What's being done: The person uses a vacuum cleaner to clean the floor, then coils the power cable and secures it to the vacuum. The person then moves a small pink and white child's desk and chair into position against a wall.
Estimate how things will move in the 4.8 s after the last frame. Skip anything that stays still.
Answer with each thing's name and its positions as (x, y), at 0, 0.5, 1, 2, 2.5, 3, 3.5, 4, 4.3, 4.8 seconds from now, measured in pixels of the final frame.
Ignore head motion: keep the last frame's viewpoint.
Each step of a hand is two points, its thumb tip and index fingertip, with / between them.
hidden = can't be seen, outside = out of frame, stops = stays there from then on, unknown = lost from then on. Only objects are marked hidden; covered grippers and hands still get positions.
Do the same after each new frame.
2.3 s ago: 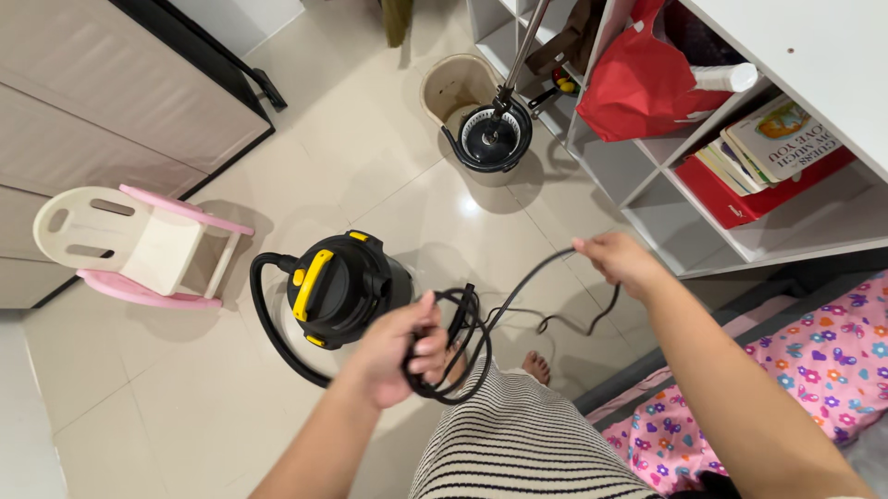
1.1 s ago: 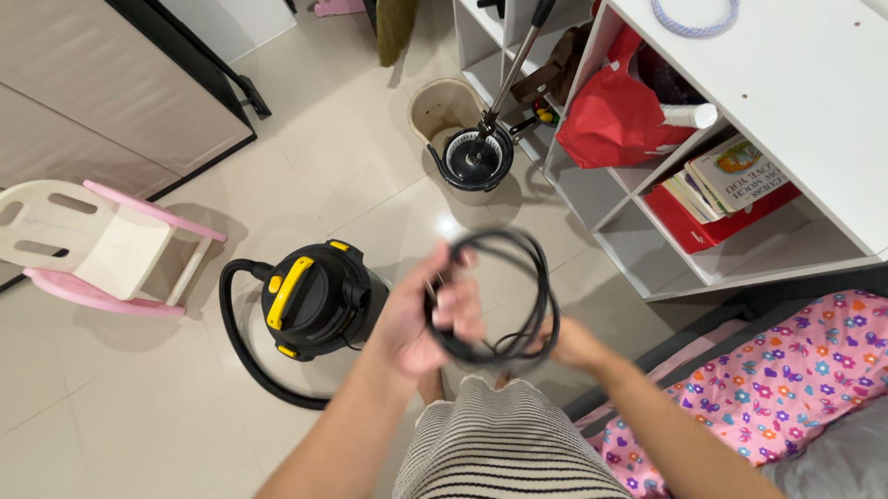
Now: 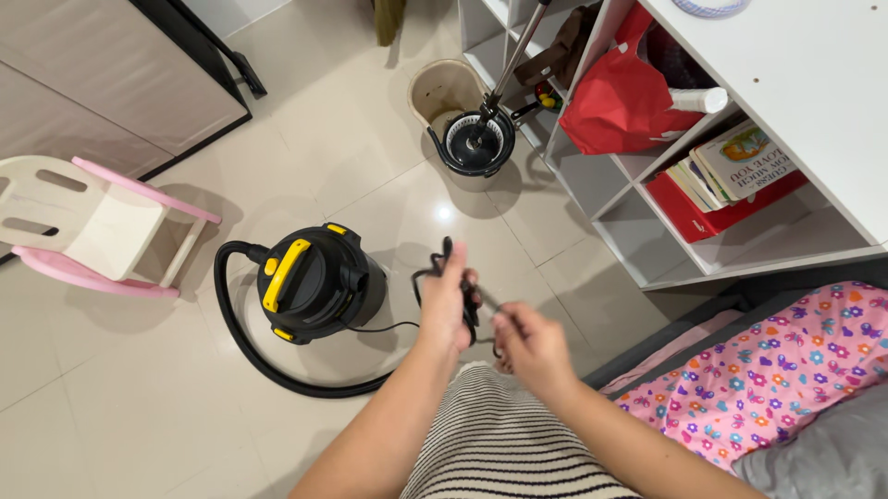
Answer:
black power cable: (465, 298) (480, 297) (477, 318) (475, 298) (511, 325) (501, 288) (410, 189) (448, 404) (462, 384) (451, 292)
left hand: (458, 248)/(461, 269) (485, 267)/(491, 284) (489, 283)/(488, 273) (441, 296)/(441, 321) (453, 332)/(431, 352) (474, 283)/(496, 274) (355, 176)/(379, 160) (442, 361)/(464, 380) (467, 329)/(486, 351) (425, 293)/(433, 260)
right hand: (495, 316)/(492, 314) (510, 291)/(506, 290) (497, 309)/(496, 284) (504, 351)/(504, 300) (576, 271)/(467, 268) (537, 240)/(538, 246) (490, 375)/(507, 369) (534, 289)/(525, 287) (471, 269)/(467, 263) (488, 371)/(490, 346)

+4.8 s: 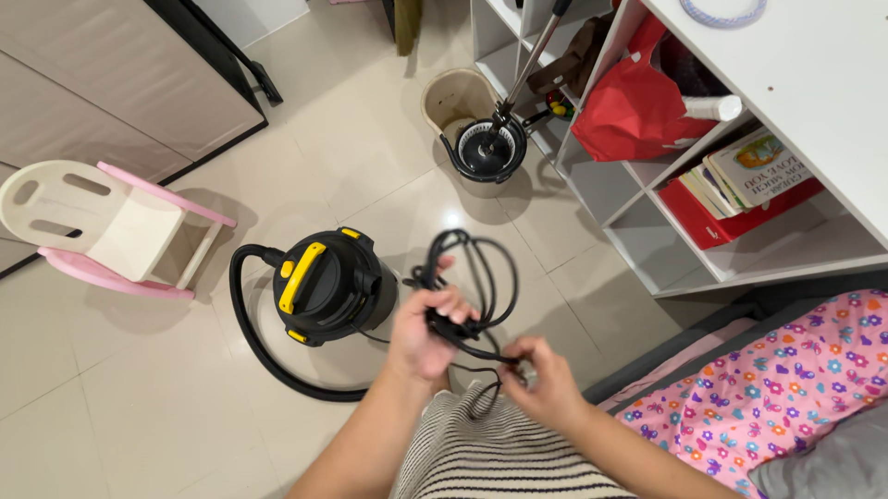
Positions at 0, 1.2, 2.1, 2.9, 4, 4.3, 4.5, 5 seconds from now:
black power cable: (466, 294) (472, 414) (490, 369) (494, 326) (496, 362) (494, 325) (487, 302) (498, 315)
left hand: (441, 294)/(449, 262) (426, 405)/(433, 389) (472, 364)/(465, 354) (454, 328)/(456, 316) (479, 331)/(476, 335) (470, 289)/(467, 290) (440, 267)/(442, 269) (486, 291)/(480, 290)
right hand: (502, 373)/(504, 348) (544, 361)/(498, 372) (528, 341)/(527, 350) (535, 341)/(537, 332) (527, 288)/(504, 307) (515, 312)/(512, 284) (521, 309)/(514, 293) (534, 314)/(534, 303)

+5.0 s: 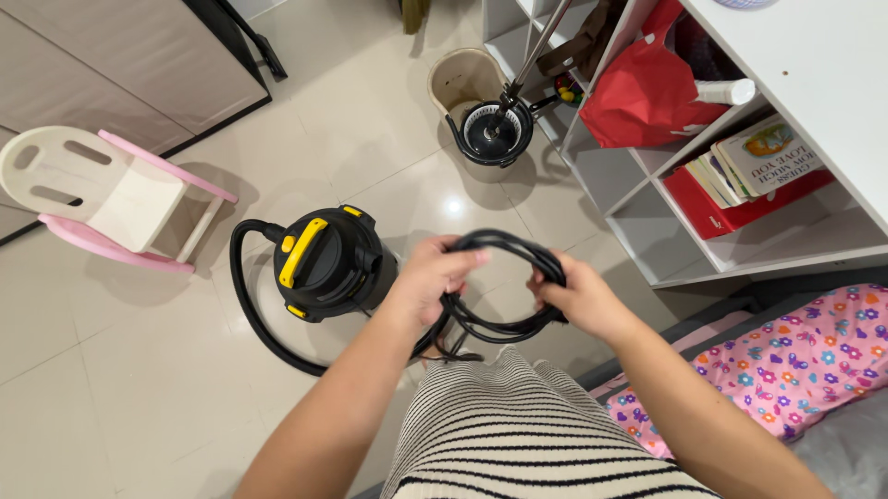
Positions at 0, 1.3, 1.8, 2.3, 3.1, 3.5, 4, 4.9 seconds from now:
black power cable: (499, 288) (457, 194) (290, 300) (170, 251) (286, 359) (194, 365) (162, 358) (161, 275)
left hand: (488, 263)/(482, 262) (424, 132)/(415, 167) (195, 227)/(209, 260) (50, 227)/(86, 249) (275, 333)/(275, 331) (186, 361)/(186, 352) (107, 348)/(105, 340) (94, 261)/(93, 263)
right hand: (535, 289)/(535, 278) (459, 359)/(454, 354) (515, 292)/(509, 289) (442, 309)/(413, 288) (362, 291)/(346, 310) (398, 267)/(406, 267) (304, 343)/(325, 335) (395, 323)/(398, 332)

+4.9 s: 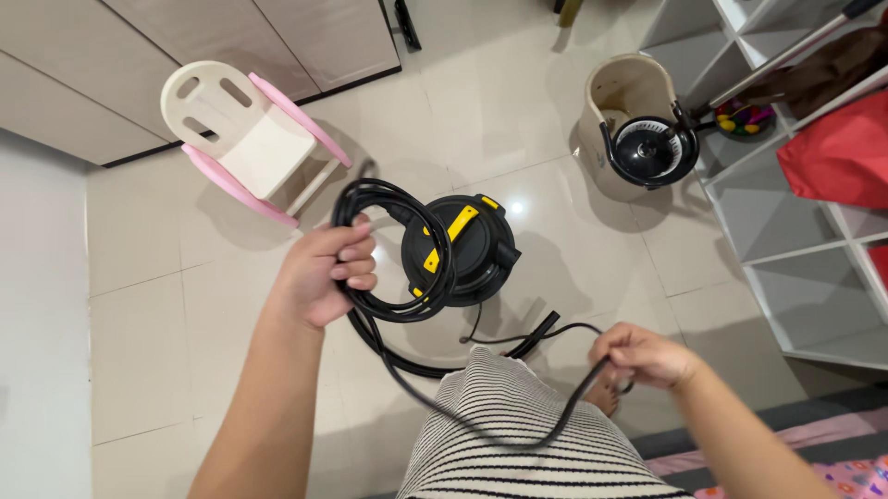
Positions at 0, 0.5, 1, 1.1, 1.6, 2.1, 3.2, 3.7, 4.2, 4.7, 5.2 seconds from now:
black power cable: (393, 252) (435, 369) (465, 386) (474, 390) (491, 384) (487, 348) (530, 324) (521, 327) (468, 335) (486, 399) (515, 380)
left hand: (363, 231)/(359, 232) (438, 341)/(425, 344) (466, 362)/(458, 368) (486, 367)/(481, 371) (496, 326)/(522, 347) (482, 302)/(490, 320) (507, 279)/(535, 297) (501, 282)/(519, 300) (433, 284)/(441, 309) (478, 348)/(488, 364) (520, 351)/(521, 360)
right hand: (605, 354)/(597, 361) (580, 291)/(593, 307) (573, 274)/(583, 288) (560, 265)/(572, 277) (491, 279)/(503, 278) (525, 360)/(515, 337) (554, 258)/(532, 263) (539, 256)/(524, 279) (499, 336)/(493, 328) (487, 302)/(491, 289) (517, 340)/(500, 331)

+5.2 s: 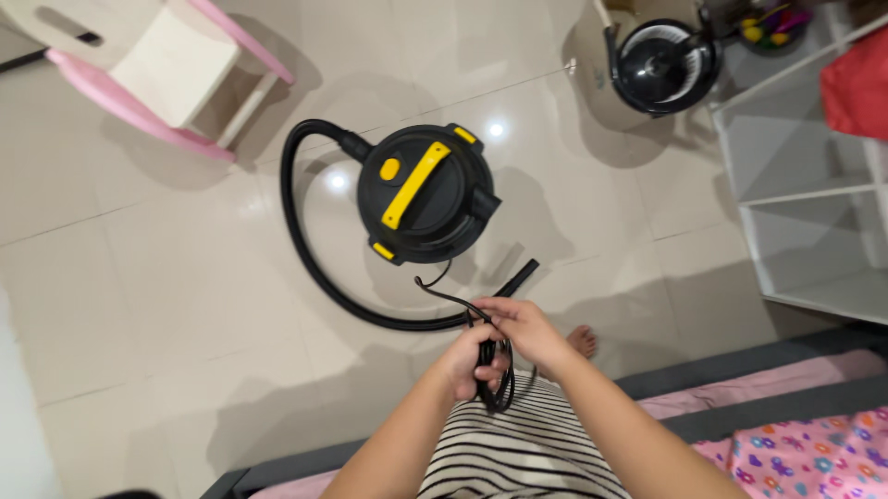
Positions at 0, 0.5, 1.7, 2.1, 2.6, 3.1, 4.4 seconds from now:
black power cable: (491, 366) (542, 358) (548, 337) (590, 305) (574, 270) (520, 290) (516, 261)
left hand: (498, 330)/(499, 341) (522, 324)/(539, 337) (525, 291)/(536, 298) (543, 259)/(510, 282) (556, 248)/(554, 242) (534, 267)/(528, 256) (500, 266)/(505, 263)
right hand: (495, 319)/(475, 307) (551, 349)/(556, 301) (553, 322)/(552, 307) (604, 287)/(608, 268) (588, 257)/(595, 239) (531, 278)/(526, 260) (534, 239)/(536, 233)

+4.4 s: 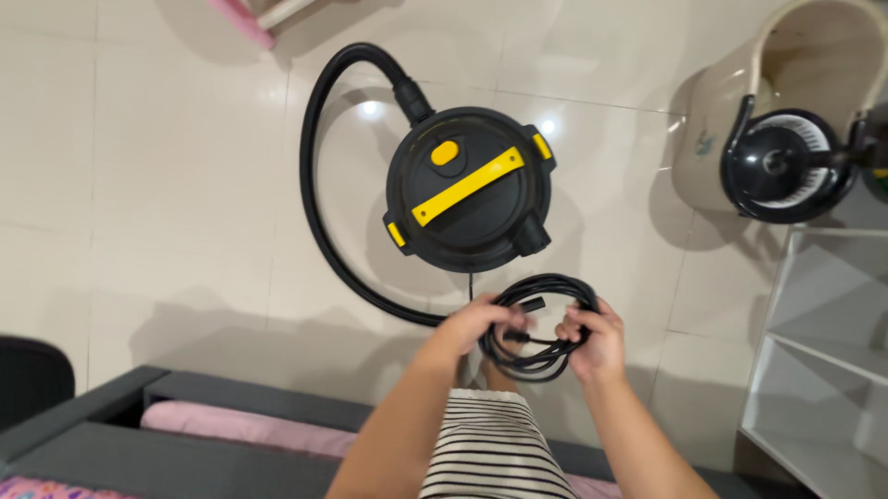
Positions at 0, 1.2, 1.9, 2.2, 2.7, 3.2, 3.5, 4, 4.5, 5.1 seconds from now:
black power cable: (540, 327) (476, 259) (483, 228) (485, 217) (481, 204) (467, 182) stops
black vacuum hose: (320, 236) (320, 236) (320, 236) (320, 236) (320, 236) (320, 236) (320, 236) (320, 217) (312, 219) (313, 220)
left hand: (518, 320)/(523, 317) (455, 269)/(456, 272) (468, 252)/(469, 252) (473, 240)/(475, 254) (464, 237)/(447, 243) (442, 229)/(447, 186) (449, 233)/(435, 192) (421, 320)/(422, 315) (432, 343)/(435, 330) (470, 321)/(468, 320)
right hand: (571, 312)/(576, 306) (518, 228)/(516, 216) (516, 245)/(532, 227) (522, 216)/(533, 203) (500, 226)/(545, 199) (494, 196)/(521, 167) (517, 223)/(537, 199) (564, 281)/(571, 269) (573, 249)/(572, 243) (575, 256)/(572, 253)

